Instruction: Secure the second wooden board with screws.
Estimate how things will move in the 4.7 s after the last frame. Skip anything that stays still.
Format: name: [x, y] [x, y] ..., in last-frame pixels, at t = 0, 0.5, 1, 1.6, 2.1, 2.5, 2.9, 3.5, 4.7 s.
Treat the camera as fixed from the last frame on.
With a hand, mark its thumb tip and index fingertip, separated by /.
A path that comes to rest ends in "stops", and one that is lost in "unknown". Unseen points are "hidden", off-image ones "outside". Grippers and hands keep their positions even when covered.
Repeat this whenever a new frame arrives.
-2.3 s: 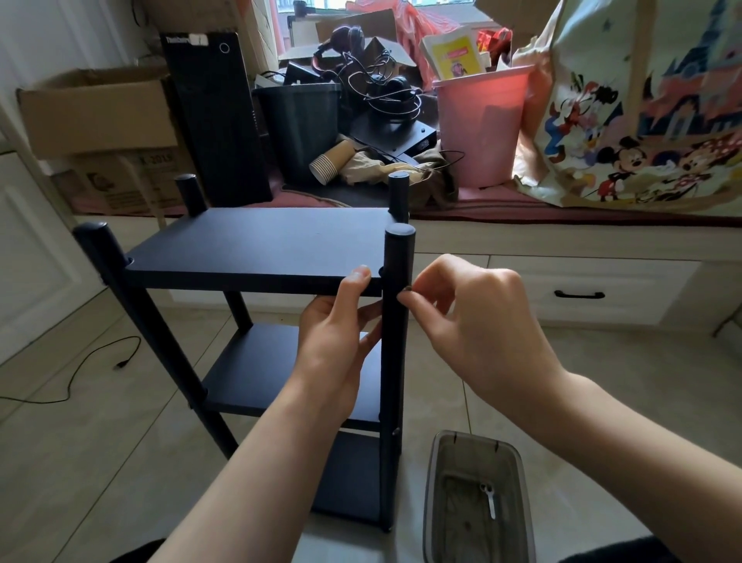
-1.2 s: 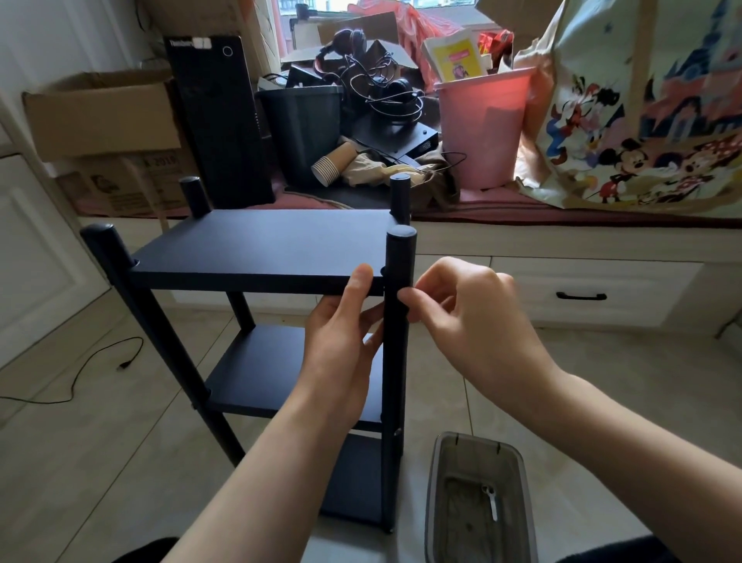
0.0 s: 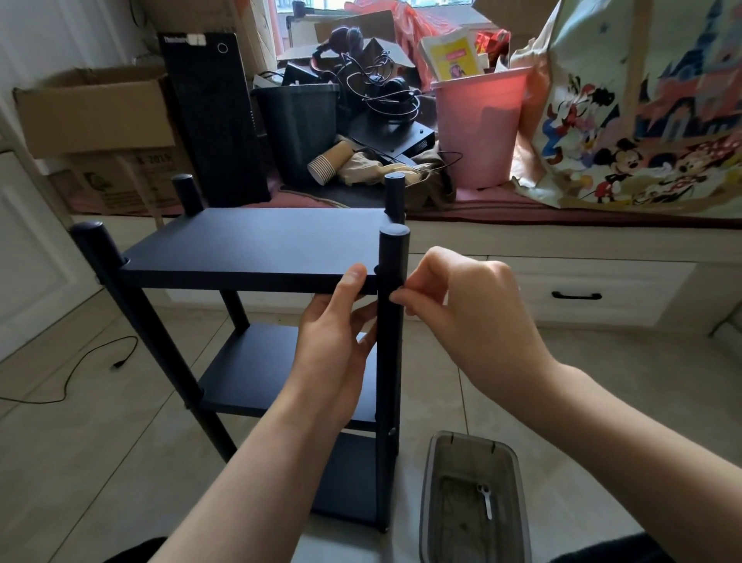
black three-tier shelf rack: [270, 339] [271, 340] [269, 340] [269, 343] [268, 343] [270, 342] [264, 342] [260, 342] [308, 344]
left hand: [364, 271]/[380, 278] [368, 271]/[386, 277] [364, 270]/[380, 276] [364, 274]/[379, 284] [364, 276]/[382, 284] [362, 275]/[379, 281] [368, 277]/[384, 285] [401, 300]/[380, 280] [404, 299]/[381, 271]
right hand: [393, 292]/[409, 294] [389, 291]/[383, 216] [387, 294]/[383, 226] [391, 300]/[406, 292] [383, 296]/[402, 294] [387, 299]/[401, 293] [398, 297]/[403, 292] [406, 291]/[403, 291] [474, 546]/[469, 538]

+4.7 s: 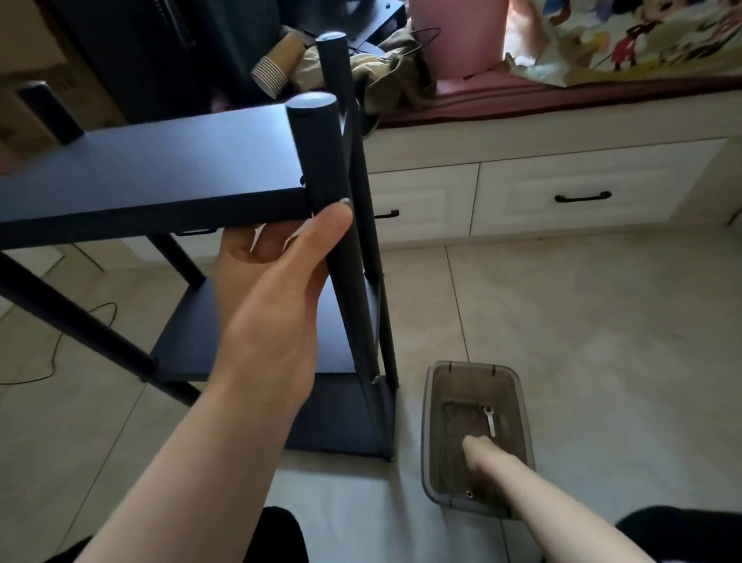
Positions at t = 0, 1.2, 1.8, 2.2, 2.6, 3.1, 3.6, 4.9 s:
black three-tier shelf rack: [209, 302] [205, 293] [175, 320] [161, 331] [126, 367] outside [164, 412] [194, 437]
small silver screw: [347, 203] [357, 201] hidden hidden hidden hidden outside [58, 504]
small metal nut: [470, 495] [492, 397] hidden hidden hidden hidden hidden hidden
translucent gray plastic bin: [475, 439] [497, 425] [491, 534] [491, 534] [491, 534] hidden hidden hidden
left hand: [341, 219]/[310, 183] [360, 218]/[319, 176] [361, 207]/[327, 191] [286, 188]/[258, 184] outside outside outside/[27, 411] [47, 505]/[4, 502]
right hand: [476, 464]/[470, 456] [492, 415]/[499, 409] [442, 276]/[435, 285] [354, 257]/[343, 275] [164, 200]/[168, 220] outside [98, 347]/[112, 346] [121, 418]/[134, 414]

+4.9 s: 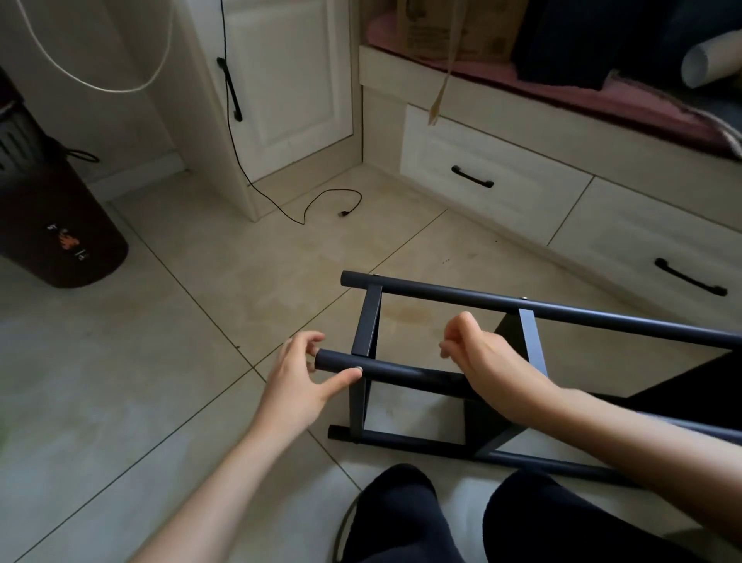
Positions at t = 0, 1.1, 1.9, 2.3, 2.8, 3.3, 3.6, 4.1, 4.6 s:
black three-tier shelf rack: [501, 412] [499, 371] [483, 381] [478, 381] [481, 382] [483, 383] [483, 387] [495, 407] [491, 403]
small silver screw: [359, 369] [383, 395] [379, 411] [377, 422] stops
left hand: [359, 366]/[325, 335] [390, 400]/[370, 370] [384, 416]/[375, 394] [380, 427]/[368, 401] [379, 420]/[382, 370] [378, 416]/[386, 369] [381, 415]/[388, 371] [378, 413]/[386, 372] [382, 407]/[385, 372]
right hand: [440, 341]/[453, 346] [368, 262]/[376, 271] [361, 278]/[370, 280] [354, 284]/[363, 287] [357, 278]/[365, 283] [360, 276]/[364, 283] [393, 296]/[396, 299] [387, 404]/[384, 405] [381, 397]/[378, 405]

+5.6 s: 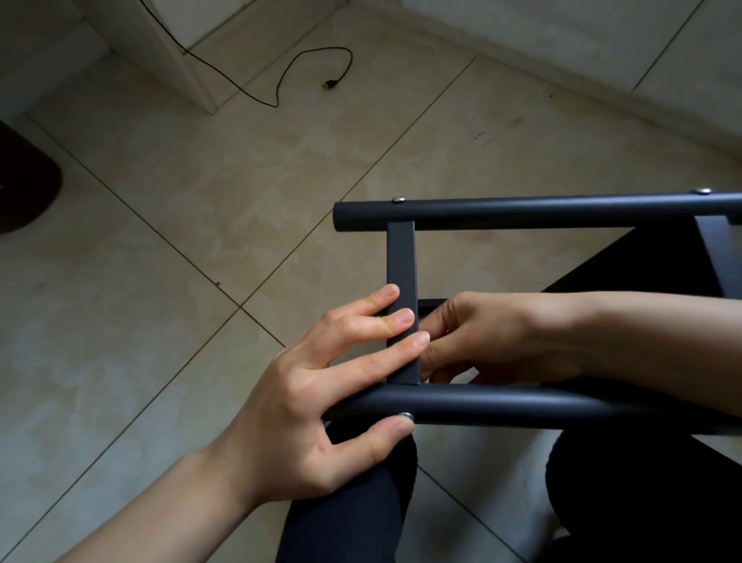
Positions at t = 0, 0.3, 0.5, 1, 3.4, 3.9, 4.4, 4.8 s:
black three-tier shelf rack: [614, 371] [612, 373] [617, 377] [622, 381] hidden [625, 379] [625, 378] [632, 380]
small silver screw: [406, 417] [401, 420] [397, 420] [396, 417] hidden [399, 412] [397, 412] [391, 404]
right hand: [400, 369]/[396, 380] [401, 378]/[396, 387] [401, 375]/[407, 386] [418, 366]/[414, 382] unknown

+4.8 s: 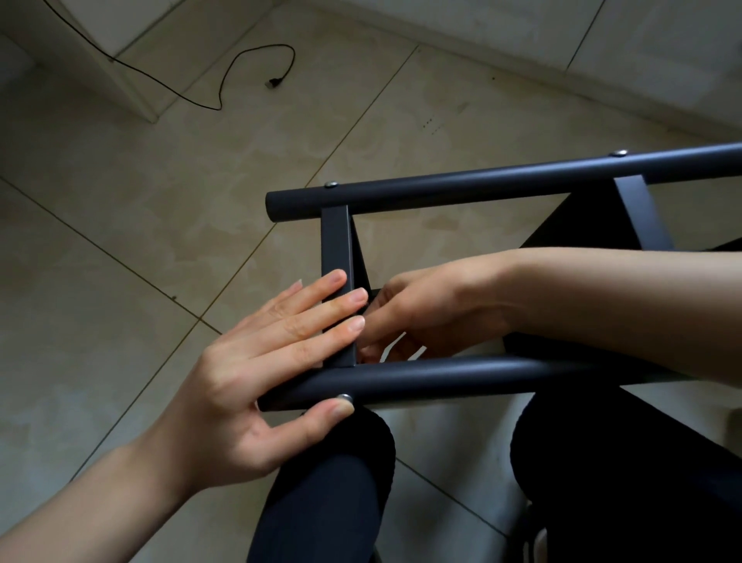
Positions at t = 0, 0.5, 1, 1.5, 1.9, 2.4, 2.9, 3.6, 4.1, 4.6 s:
black three-tier shelf rack: [556, 346] [613, 326] [658, 281] outside hidden hidden hidden hidden hidden hidden
small silver screw: [344, 399] [347, 409] [354, 362] hidden hidden hidden hidden hidden hidden hidden
left hand: [350, 385]/[352, 311] [351, 406]/[284, 291] [334, 331]/[337, 282] unknown
right hand: [345, 350]/[351, 366] [405, 368]/[393, 366] [431, 320]/[466, 325] outside/[632, 96] unknown

